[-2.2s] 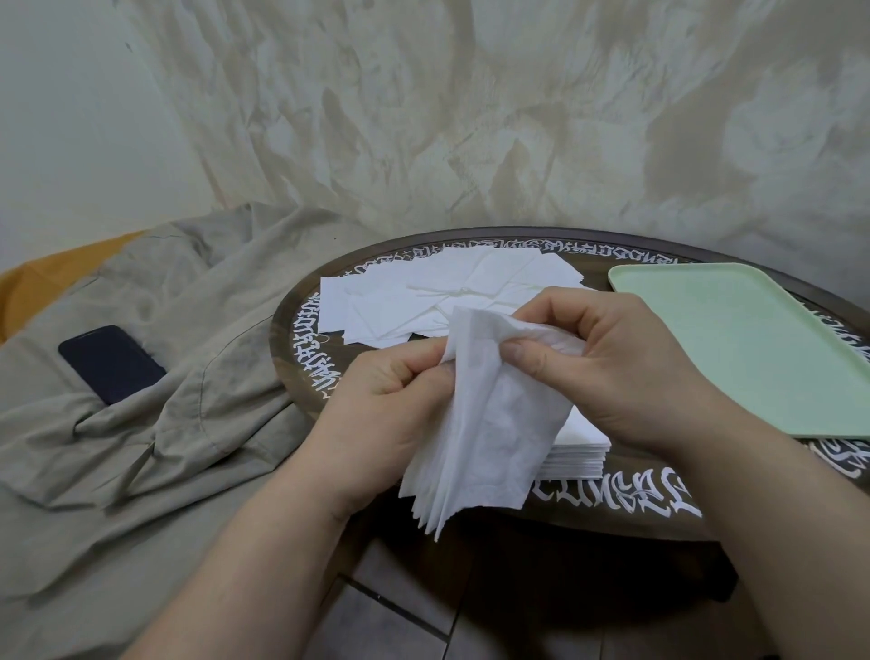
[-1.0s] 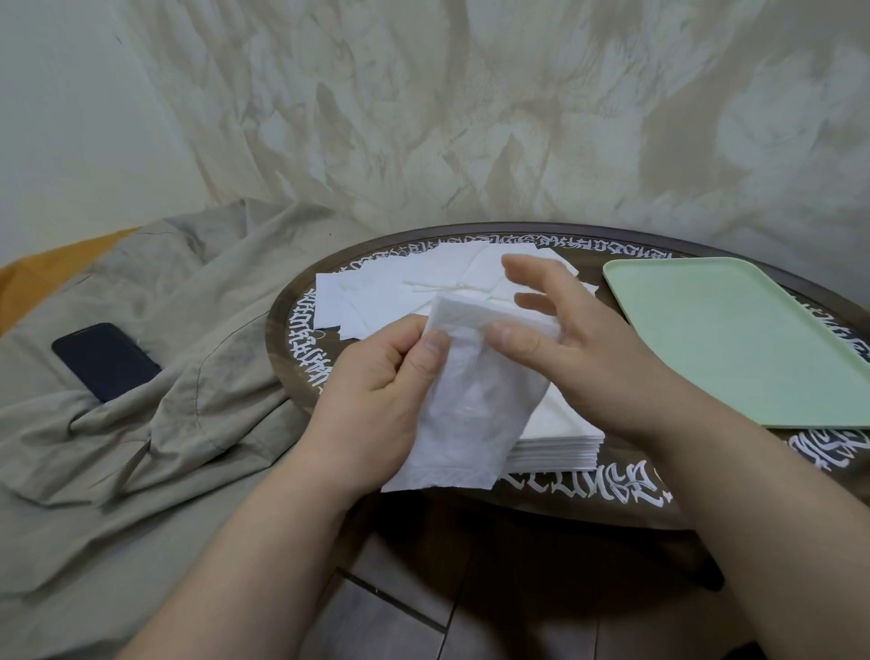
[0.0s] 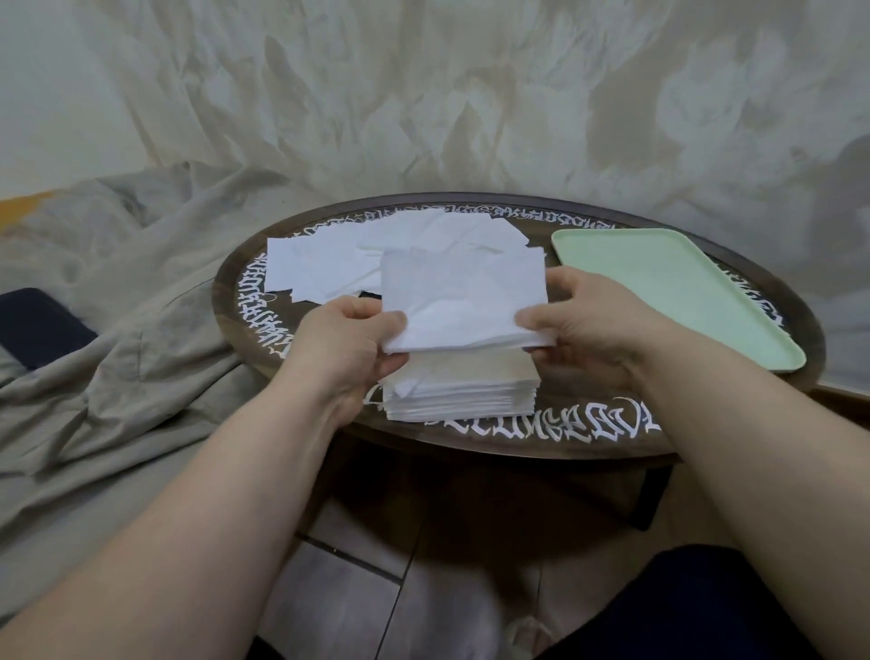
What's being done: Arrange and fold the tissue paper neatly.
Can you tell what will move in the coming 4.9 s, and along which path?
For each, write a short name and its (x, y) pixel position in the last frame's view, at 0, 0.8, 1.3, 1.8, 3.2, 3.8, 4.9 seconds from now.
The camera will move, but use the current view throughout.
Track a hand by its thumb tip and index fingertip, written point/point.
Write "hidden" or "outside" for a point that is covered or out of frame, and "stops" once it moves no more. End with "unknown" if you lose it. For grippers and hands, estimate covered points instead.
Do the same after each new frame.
neat bundle of white tissues: (465, 299) (506, 274) (499, 263) (454, 246) (456, 341) stops
single white tissue: hidden (408, 329) (374, 290) hidden hidden hidden hidden
left hand: (403, 315)/(393, 309) (436, 348)/(410, 327) (357, 305)/(354, 303) (336, 256)/(427, 300) (388, 340)/(381, 320) (442, 379)/(436, 362) (442, 386)/(436, 371)
right hand: (509, 323)/(510, 288) (561, 287)/(571, 247) (554, 279)/(566, 239) (514, 259)/(527, 221) (524, 357)/(527, 351) (527, 380)/(516, 347) (527, 315)/(525, 350)

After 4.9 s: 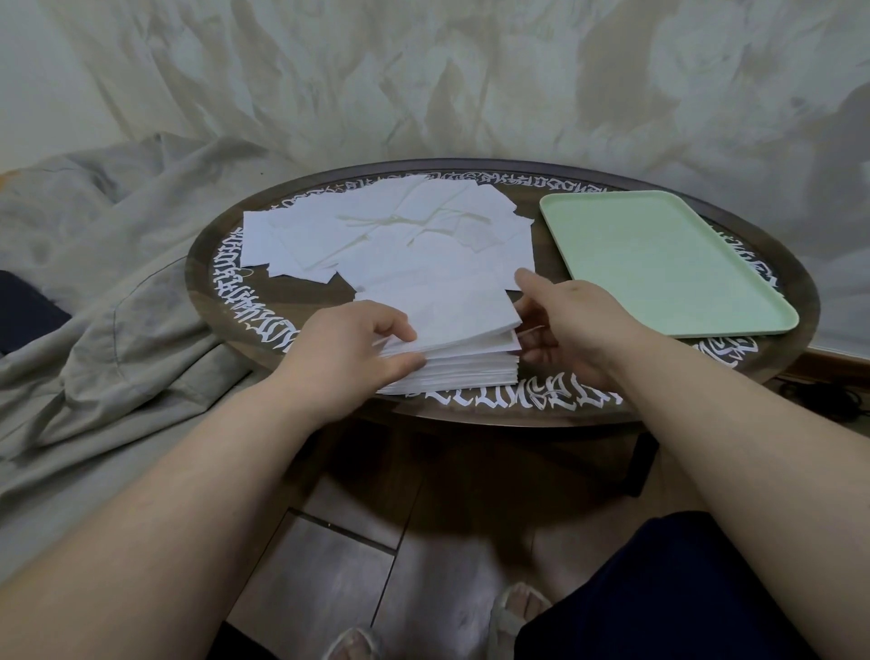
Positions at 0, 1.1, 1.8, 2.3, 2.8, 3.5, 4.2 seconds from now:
neat bundle of white tissues: (440, 310) (446, 321) (437, 340) stops
uneven bunch of white tissues: hidden hidden hidden hidden hidden (366, 215) (385, 112)
left hand: (420, 357)/(414, 342) (403, 324)/(405, 299) (407, 331)/(398, 296) (367, 276)/(342, 270) (362, 247)/(355, 250) (337, 231)/(336, 204) (276, 150)/(293, 150)
right hand: (508, 280)/(507, 317) (505, 321)/(517, 320) (443, 332)/(458, 293) (466, 256)/(466, 254) (462, 274)/(466, 252) (389, 224)/(383, 186) (431, 94)/(439, 119)

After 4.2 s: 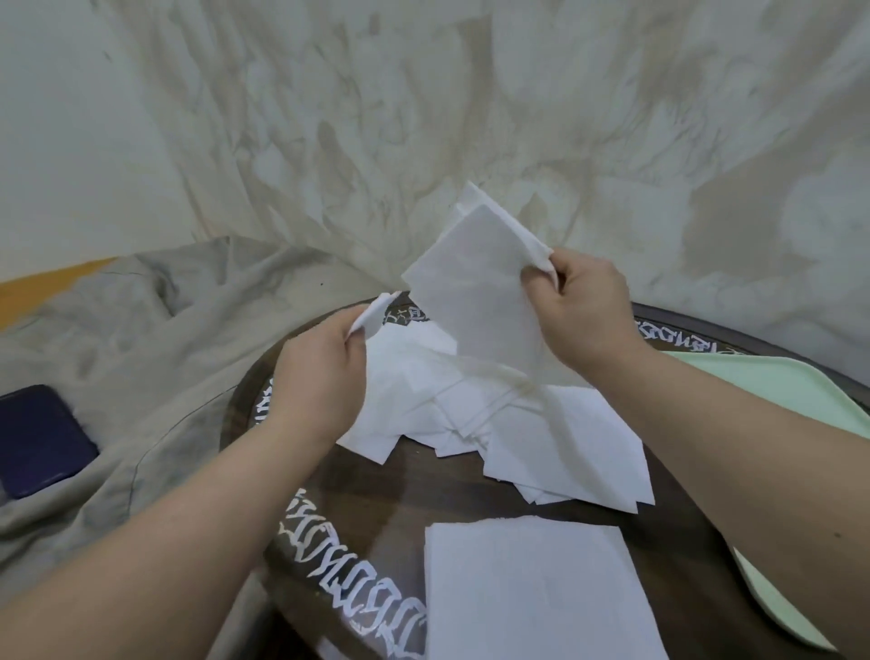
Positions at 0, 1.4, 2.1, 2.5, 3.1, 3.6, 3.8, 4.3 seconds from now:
uneven bunch of white tissues: (478, 283) (428, 509) (401, 527) (413, 536) (450, 502) (423, 528) (413, 550) (415, 499)
left hand: (345, 319)/(364, 312) (395, 551)/(414, 484) (403, 542)/(424, 487) (390, 542)/(417, 487) (373, 505)/(409, 473) (411, 514)/(443, 506) (413, 541)/(446, 494) (418, 520)/(431, 505)
right hand: (536, 267)/(545, 297) (638, 455)/(602, 487) (538, 479)/(619, 404) (571, 463)/(564, 500) (536, 490)/(522, 471) (459, 536)/(474, 592) (466, 545)/(474, 611) (488, 559)/(519, 597)

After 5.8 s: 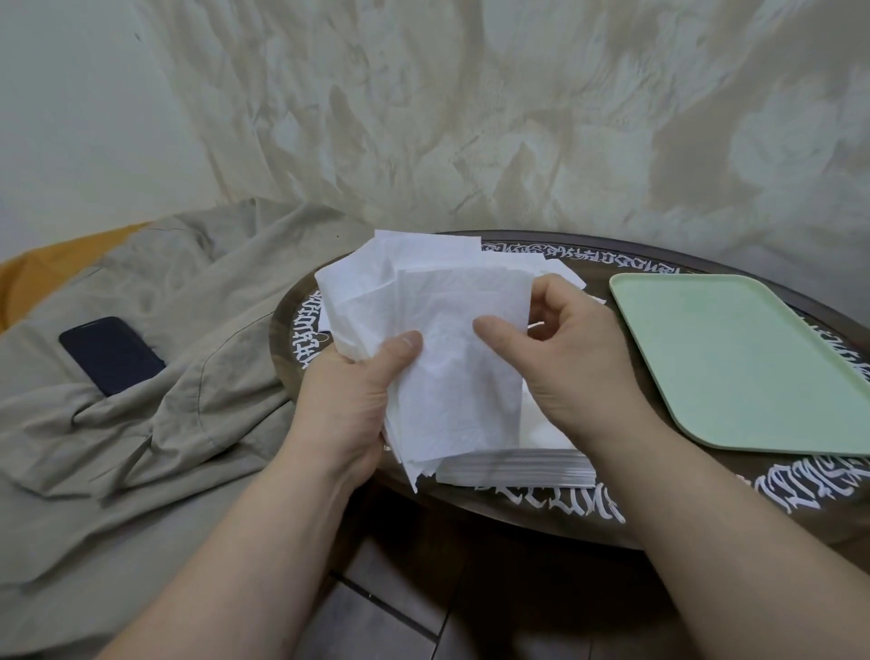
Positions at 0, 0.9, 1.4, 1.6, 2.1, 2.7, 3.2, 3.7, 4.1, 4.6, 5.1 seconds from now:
uneven bunch of white tissues: (438, 351) (461, 364) (463, 365) (463, 365) (449, 372) (446, 376) (446, 385) (459, 389) (460, 397) (476, 406) (462, 401)
left hand: (420, 340)/(418, 318) (440, 334)/(454, 317) (450, 342)/(462, 320) (452, 345)/(459, 323) (436, 351)/(447, 344) (434, 336)/(443, 332) (412, 316)/(448, 320) (425, 337)/(442, 324) (433, 364)/(455, 349) (428, 361)/(458, 363) (454, 385)/(473, 345)
right hand: (473, 319)/(490, 308) (475, 331)/(475, 315) (472, 330)/(472, 320) (472, 331)/(471, 321) (483, 328)/(484, 326) (481, 366)/(469, 374) (492, 357)/(495, 368) (506, 349)/(515, 359) (493, 346)/(488, 361) (503, 360)/(509, 368) (470, 346)/(472, 355)

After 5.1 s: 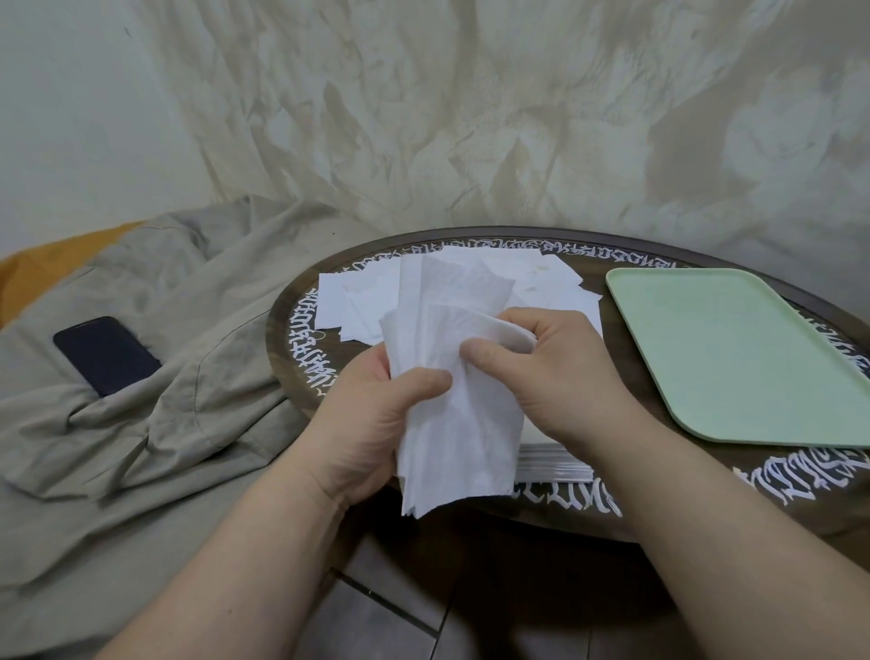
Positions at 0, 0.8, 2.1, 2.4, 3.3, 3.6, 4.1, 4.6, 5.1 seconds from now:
uneven bunch of white tissues: (459, 397) (452, 403) (446, 389) (440, 397) (439, 398) (443, 408) (456, 433) (443, 415) (458, 422)
left hand: (451, 381)/(470, 341) (440, 374)/(471, 366) (407, 379)/(423, 338) (428, 381)/(437, 340) (421, 369)/(437, 343) (442, 370)/(449, 351) (428, 410)/(469, 342) (439, 357)/(433, 319) (455, 360)/(457, 350)
right hand: (466, 342)/(469, 351) (466, 356)/(460, 310) (505, 355)/(497, 352) (487, 368)/(481, 373) (475, 362)/(472, 369) (463, 369)/(457, 378) (465, 394)/(476, 404) (492, 372)/(487, 379) (499, 374)/(496, 389)

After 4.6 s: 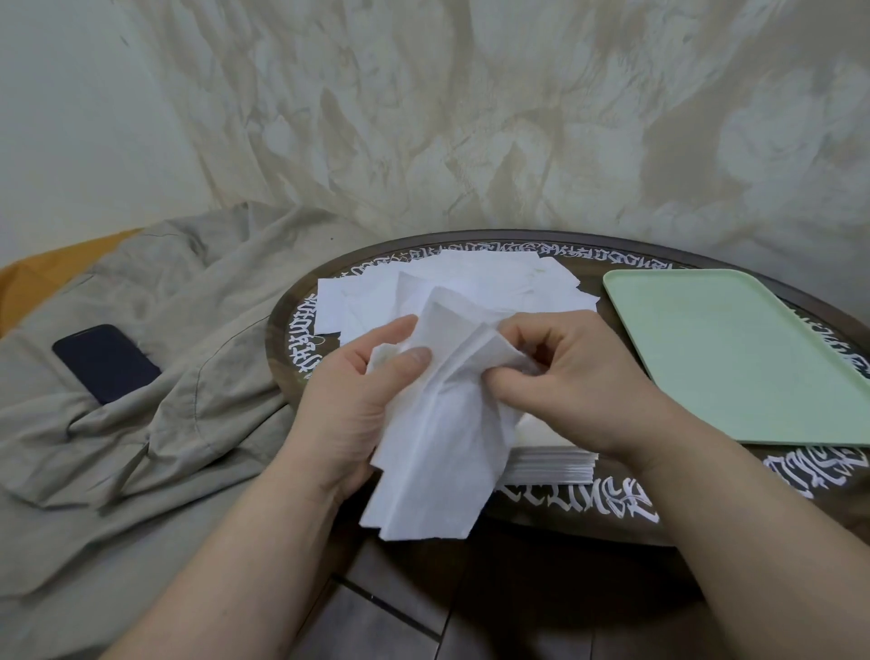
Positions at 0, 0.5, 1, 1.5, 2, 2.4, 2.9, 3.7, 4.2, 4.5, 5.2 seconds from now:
uneven bunch of white tissues: (443, 419) (458, 426) (461, 410) (476, 422) (493, 427) (492, 428) (484, 429) (464, 419) (479, 421) stops
left hand: (438, 362)/(432, 324) (454, 365)/(456, 354) (420, 346)/(442, 348) (452, 364)/(476, 372) (459, 372)/(492, 368) (471, 369)/(497, 374) (470, 380)/(489, 374) (446, 365)/(470, 367) (462, 374)/(482, 364) (470, 371)/(493, 363) (463, 375)/(489, 367)
right hand: (491, 376)/(485, 383) (498, 378)/(495, 393) (498, 355)/(500, 367) (495, 352)/(510, 368) (489, 342)/(496, 361) (488, 350)/(491, 368) (484, 348)/(492, 344) (470, 355)/(495, 372) (476, 346)/(483, 365) (477, 347)/(485, 366) (474, 349)/(486, 355)

